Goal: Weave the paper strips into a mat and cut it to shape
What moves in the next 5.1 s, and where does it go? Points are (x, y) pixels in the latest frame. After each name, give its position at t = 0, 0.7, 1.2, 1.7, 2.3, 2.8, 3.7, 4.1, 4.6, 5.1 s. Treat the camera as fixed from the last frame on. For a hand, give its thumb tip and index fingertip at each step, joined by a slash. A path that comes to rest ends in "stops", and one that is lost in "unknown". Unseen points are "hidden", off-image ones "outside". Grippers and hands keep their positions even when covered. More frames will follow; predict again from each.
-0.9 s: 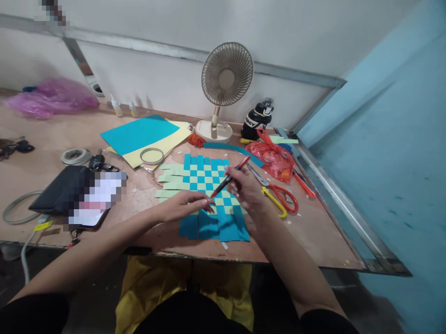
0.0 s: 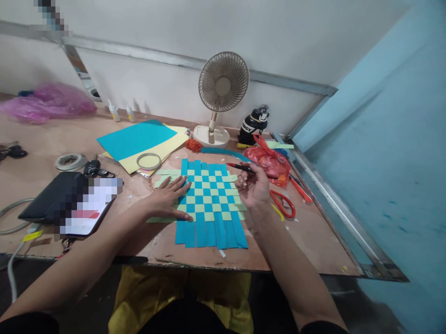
red and black pen: (244, 168) (237, 171) (236, 171) stops
right hand: (249, 163)/(245, 165) (243, 165)/(237, 167) (242, 165)/(237, 168) (240, 166)/(235, 169) (239, 167)/(233, 169) stops

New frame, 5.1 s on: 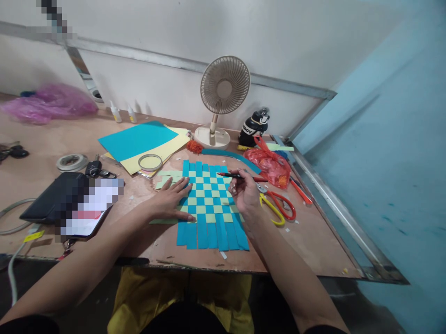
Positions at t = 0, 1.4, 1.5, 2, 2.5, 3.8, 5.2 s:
red and black pen: (236, 175) (249, 177) (252, 177) (277, 173) (238, 174) (218, 171) (210, 181)
right hand: (239, 169)/(233, 172) (240, 168)/(238, 163) (244, 170)/(243, 165) (274, 161)/(265, 162) (230, 166)/(225, 168) (208, 166)/(206, 169) (204, 180)/(200, 176)

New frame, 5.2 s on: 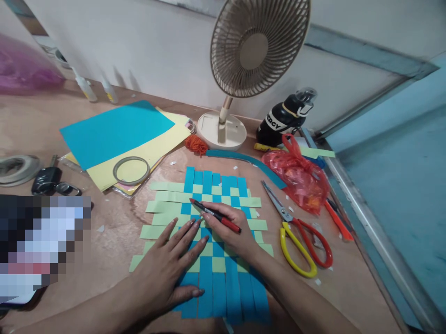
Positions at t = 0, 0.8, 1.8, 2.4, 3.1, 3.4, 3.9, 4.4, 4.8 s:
red and black pen: (215, 215) (210, 216) (210, 216) (220, 208) (235, 205) (243, 206) (244, 204) (254, 210) (264, 221)
right hand: (205, 214)/(200, 204) (200, 215)/(194, 206) (200, 214)/(195, 206) (210, 205)/(205, 196) (226, 201)/(222, 193) (234, 202)/(229, 194) (235, 200)/(230, 192) (244, 205)/(240, 198) (254, 215)/(249, 207)

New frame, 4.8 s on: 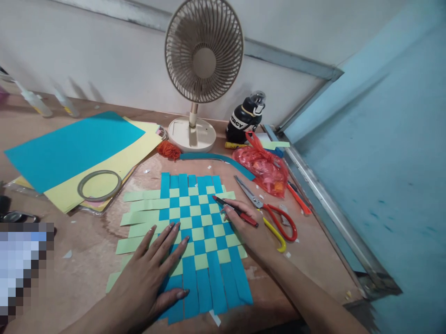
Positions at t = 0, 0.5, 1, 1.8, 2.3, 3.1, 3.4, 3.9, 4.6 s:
red and black pen: (236, 211) (248, 221) (243, 219) (246, 220) (242, 219) (249, 222) (247, 221) (251, 223) (254, 223)
right hand: (226, 207)/(222, 200) (238, 215)/(235, 208) (235, 214)/(230, 207) (238, 215)/(231, 208) (234, 216)/(227, 208) (241, 216)/(234, 211) (238, 217)/(232, 210) (242, 217)/(235, 215) (244, 220)/(238, 210)

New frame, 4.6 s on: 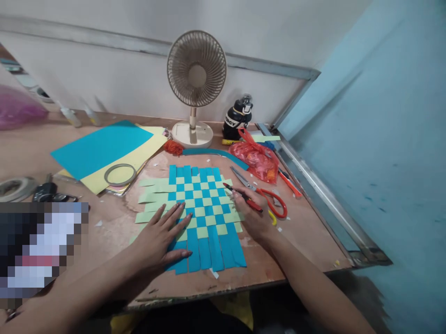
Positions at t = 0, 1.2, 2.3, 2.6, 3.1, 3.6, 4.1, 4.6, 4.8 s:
red and black pen: (243, 197) (190, 190) (190, 190) (191, 191) (197, 185) (203, 181) (194, 185) (188, 190) (188, 192)
left hand: (188, 253)/(193, 216) (183, 231)/(173, 196) stops
right hand: (235, 194)/(231, 189) (178, 188)/(178, 189) (176, 190)/(177, 190) (177, 189)/(178, 189) (184, 181)/(184, 183) (192, 177)/(191, 179) (183, 182)/(184, 183) (175, 189)/(176, 188) (175, 191)/(175, 191)

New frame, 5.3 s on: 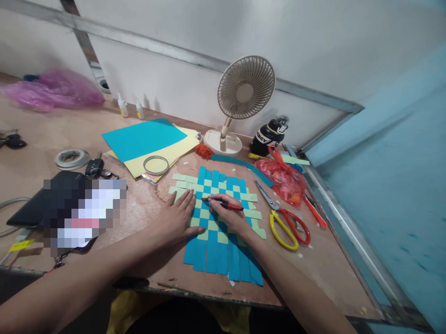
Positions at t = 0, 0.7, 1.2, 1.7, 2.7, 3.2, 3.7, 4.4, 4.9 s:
red and black pen: (222, 203) (222, 206) (223, 206) (221, 205) (221, 224) (234, 233) (248, 230) (241, 235) (257, 231)
left hand: (204, 228)/(197, 196) (205, 233)/(197, 197) (205, 240)/(196, 197) stops
right hand: (210, 199)/(207, 198) (210, 202)/(207, 200) (210, 202)/(207, 200) (210, 202)/(207, 201) (206, 224)/(201, 222) (219, 231)/(213, 228) (233, 225)/(231, 225) (226, 230)/(223, 232) (243, 224)/(241, 226)

